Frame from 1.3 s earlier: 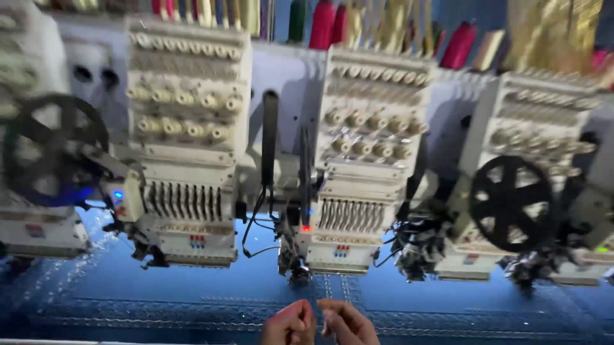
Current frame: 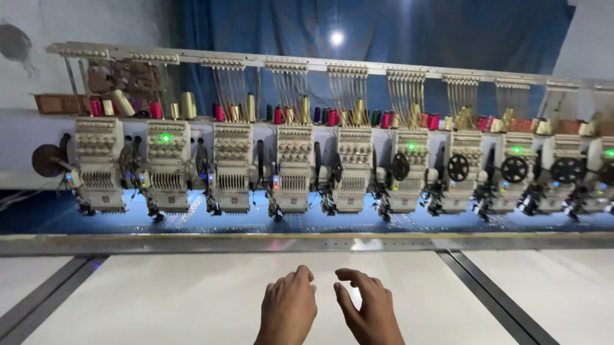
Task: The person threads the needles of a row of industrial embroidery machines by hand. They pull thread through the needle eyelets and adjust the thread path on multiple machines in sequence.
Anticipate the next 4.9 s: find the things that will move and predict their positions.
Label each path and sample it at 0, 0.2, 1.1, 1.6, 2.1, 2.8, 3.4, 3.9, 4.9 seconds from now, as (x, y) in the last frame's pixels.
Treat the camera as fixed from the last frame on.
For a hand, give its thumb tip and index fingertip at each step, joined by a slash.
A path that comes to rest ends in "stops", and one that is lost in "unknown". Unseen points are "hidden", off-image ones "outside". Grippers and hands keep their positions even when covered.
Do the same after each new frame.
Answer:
left hand: (312, 285)/(308, 280) (339, 325)/(330, 302) unknown
right hand: (338, 286)/(336, 275) (371, 342)/(368, 321) unknown

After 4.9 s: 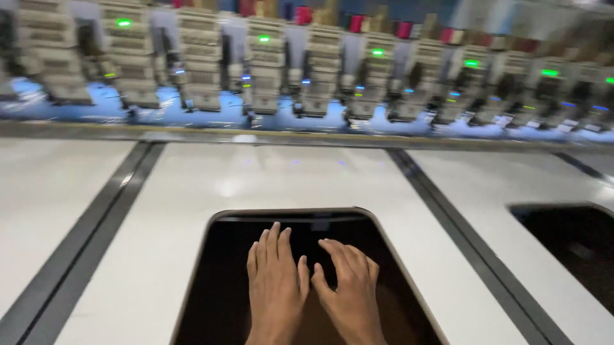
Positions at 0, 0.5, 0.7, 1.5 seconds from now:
left hand: (302, 257)/(287, 230) (210, 211)/(195, 201) (210, 210)/(194, 201) (247, 115)/(239, 108)
right hand: (316, 268)/(319, 243) (234, 205)/(231, 194) (228, 194)/(225, 185) (260, 127)/(259, 120)

